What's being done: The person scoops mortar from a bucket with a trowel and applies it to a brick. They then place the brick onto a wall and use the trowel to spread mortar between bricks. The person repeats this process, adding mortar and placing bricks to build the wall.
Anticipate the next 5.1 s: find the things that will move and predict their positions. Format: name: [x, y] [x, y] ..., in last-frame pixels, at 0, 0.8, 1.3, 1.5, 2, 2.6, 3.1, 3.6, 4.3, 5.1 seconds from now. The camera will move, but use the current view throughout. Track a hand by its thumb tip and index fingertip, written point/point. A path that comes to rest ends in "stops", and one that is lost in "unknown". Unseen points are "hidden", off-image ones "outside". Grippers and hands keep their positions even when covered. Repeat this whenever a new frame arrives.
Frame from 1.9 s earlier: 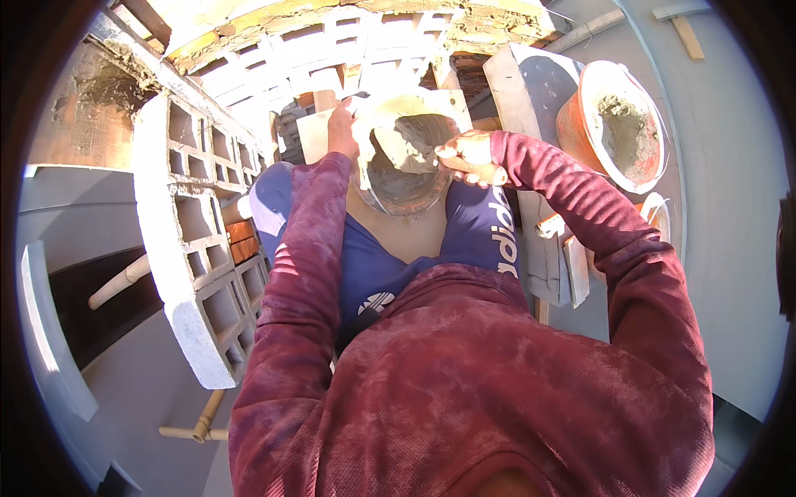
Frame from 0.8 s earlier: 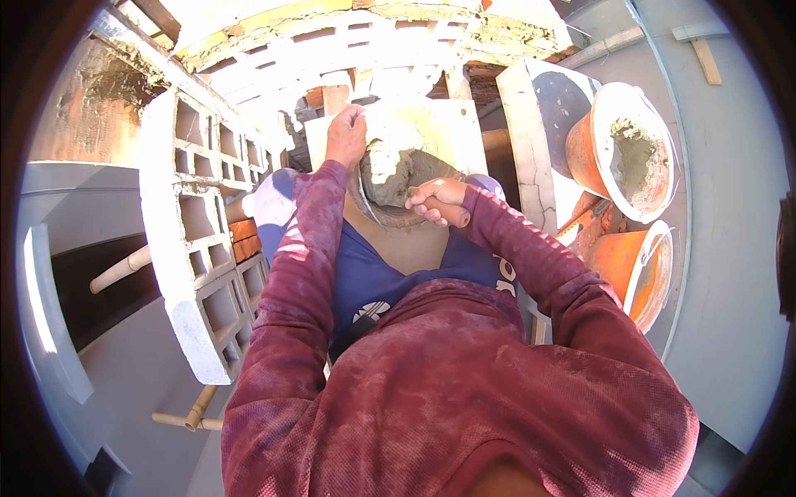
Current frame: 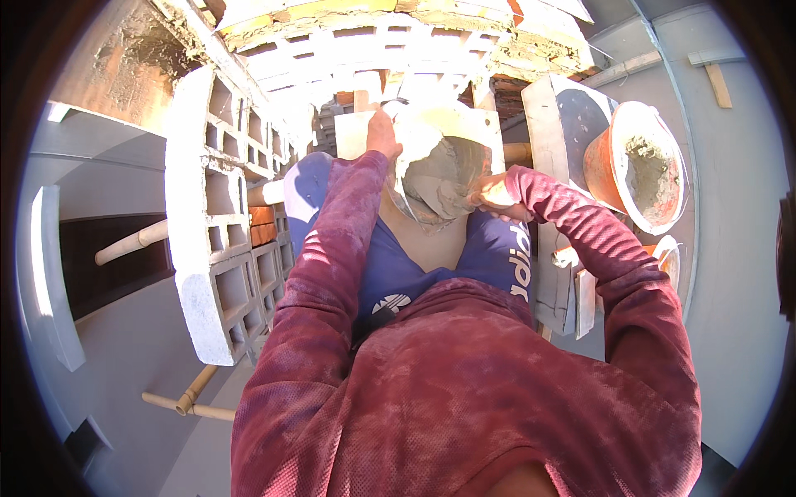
trowel with wooden handle: [458, 196] [465, 160] [437, 182] [451, 204] [456, 176] [465, 179] [436, 203] [421, 180] [560, 80] [607, 46]
gray mortar-coated bucket: [439, 165] [438, 171] [435, 167] [437, 167] [440, 171] [440, 171] [438, 172] [417, 152] stops
left hand: [398, 133]/[398, 112] [407, 122]/[413, 117] [397, 112]/[401, 117] [397, 111]/[401, 116] [403, 118]/[410, 116] [404, 111]/[409, 108] [404, 114]/[410, 117] [345, 76]/[340, 84] [435, 335]/[411, 289] [431, 488]/[391, 444]
right hand: [471, 200]/[488, 212] [486, 185]/[491, 185] [451, 174]/[439, 183] [470, 201]/[459, 218] [475, 184]/[482, 196] [493, 212]/[492, 206] [438, 225]/[446, 228] [415, 222]/[423, 224] [545, 128]/[542, 139] [610, 53]/[599, 41]

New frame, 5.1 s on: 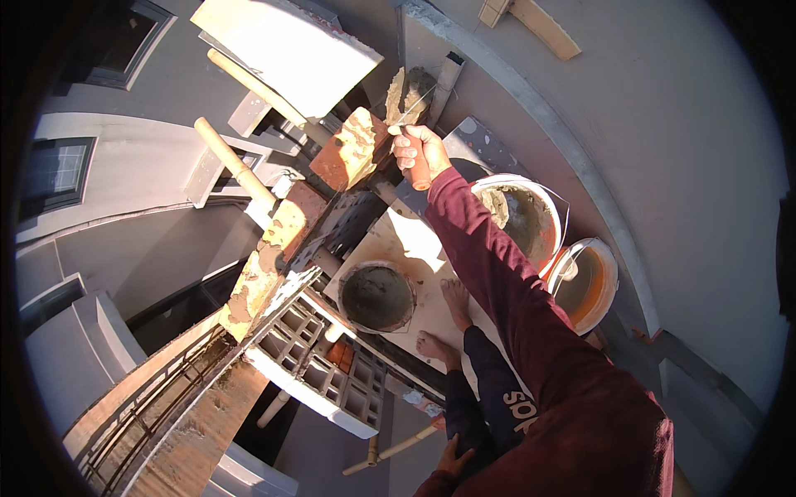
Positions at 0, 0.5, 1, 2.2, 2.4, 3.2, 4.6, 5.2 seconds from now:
trowel with wooden handle: [403, 122] [414, 151] [400, 164] [397, 299] [393, 302] [371, 282] [419, 123] [394, 287]
left hand: [474, 450]/[456, 433] [462, 422]/[436, 405] [454, 422]/[435, 407] [453, 421]/[441, 409] [451, 423]/[439, 410] [418, 413]/[406, 397] [430, 408]/[422, 395] [444, 415]/[439, 407]
right hand: [411, 127]/[393, 131] [411, 161]/[405, 167] [399, 177]/[394, 184] [411, 317]/[415, 310] [407, 318]/[409, 312] [378, 314]/[376, 306] [422, 115]/[430, 134] [413, 300]/[416, 292]

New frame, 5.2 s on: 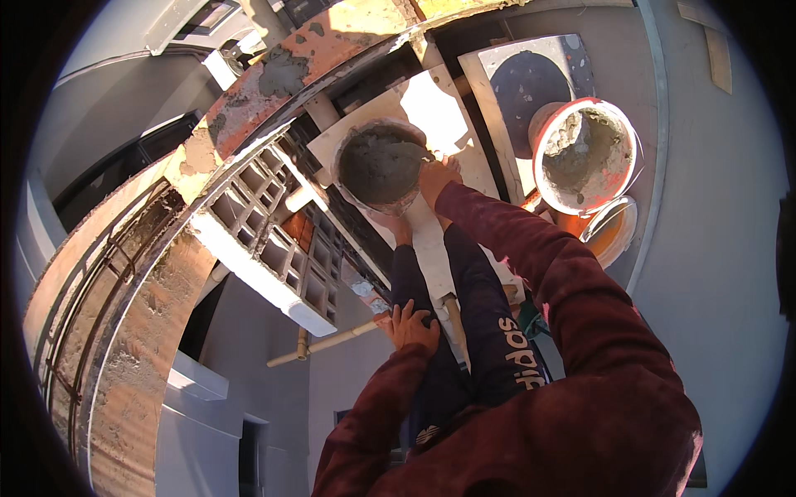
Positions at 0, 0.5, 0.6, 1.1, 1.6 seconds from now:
trowel with wooden handle: [408, 159] [392, 173] [391, 174] [394, 190] [478, 131]
left hand: [435, 324]/[428, 313] [448, 329]/[441, 319] [447, 327]/[440, 319] [438, 331]/[430, 322] [417, 312]/[409, 300]
right hand: [428, 181]/[432, 173] [409, 198]/[411, 194] [407, 198]/[407, 194] [414, 219]/[410, 211] [492, 198]/[478, 184]

